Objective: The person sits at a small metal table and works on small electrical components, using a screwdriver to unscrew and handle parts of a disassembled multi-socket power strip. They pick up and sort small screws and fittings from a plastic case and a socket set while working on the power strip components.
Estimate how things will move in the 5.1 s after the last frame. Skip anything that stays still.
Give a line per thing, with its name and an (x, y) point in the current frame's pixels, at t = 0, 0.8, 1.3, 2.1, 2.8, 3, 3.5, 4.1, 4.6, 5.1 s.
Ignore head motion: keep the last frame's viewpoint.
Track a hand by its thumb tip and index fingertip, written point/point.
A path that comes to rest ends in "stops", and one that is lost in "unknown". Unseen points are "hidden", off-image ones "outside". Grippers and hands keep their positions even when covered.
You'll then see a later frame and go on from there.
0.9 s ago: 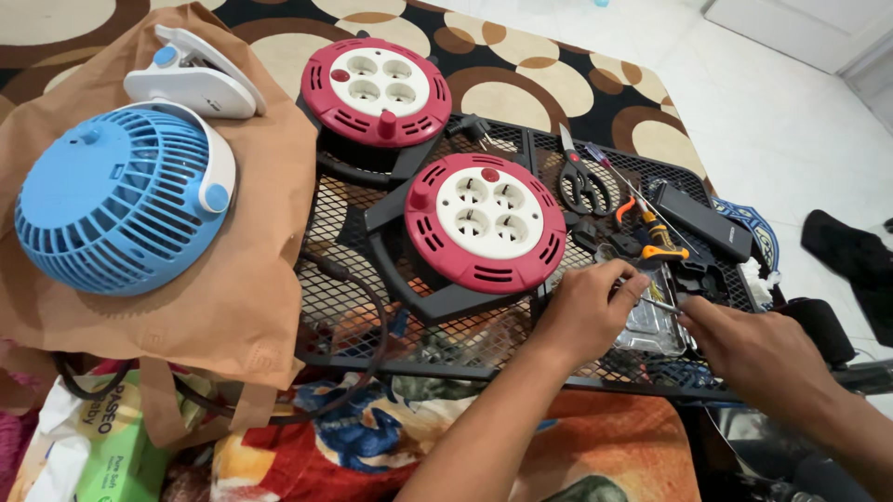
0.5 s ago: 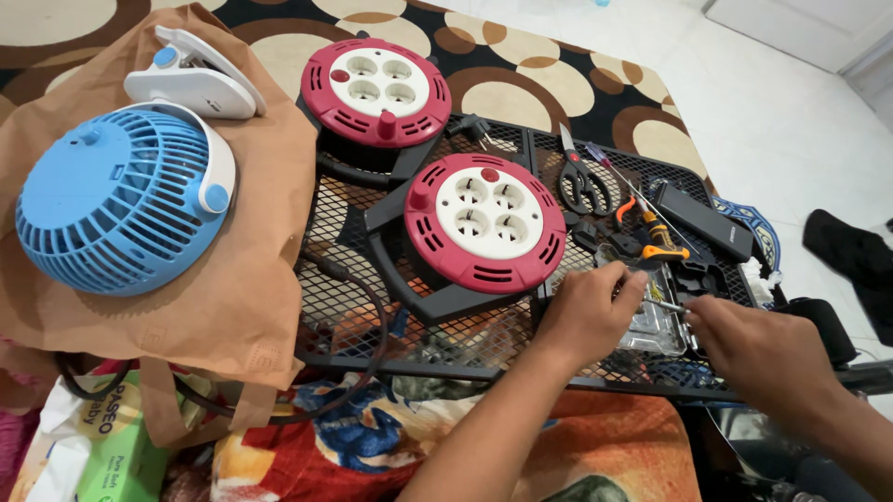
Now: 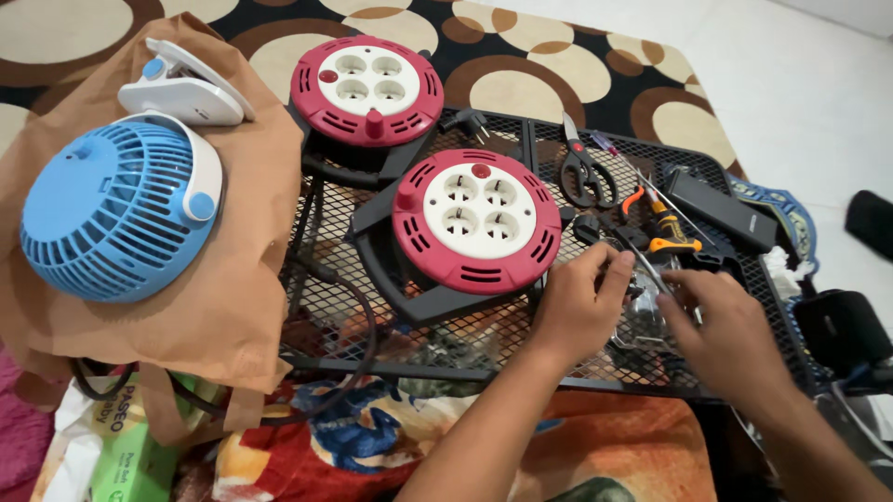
thin silver screwdriver: (652, 273) (612, 284) (621, 292) (626, 290) (629, 290) (634, 290) (647, 287) (677, 295) (673, 294) (670, 292)
small black electrical plug part: (608, 273) (598, 287) (607, 287) (610, 282) (606, 287) (607, 286) (620, 285) (628, 277) stops
left hand: (631, 258)/(623, 276) (595, 254)/(593, 270) (609, 260)/(604, 269) (625, 292)/(626, 263) (621, 296)/(627, 263) (621, 298)/(628, 270) (639, 290)/(646, 249) (645, 272)/(647, 255) stops
right hand: (660, 305)/(664, 281) (599, 308)/(613, 291) (611, 301)/(618, 295) (621, 296)/(628, 292) (627, 295)/(633, 293) (639, 292)/(642, 287) (644, 297)/(650, 280) (706, 315)/(685, 304) (701, 316)/(683, 308) (698, 313)/(678, 310)

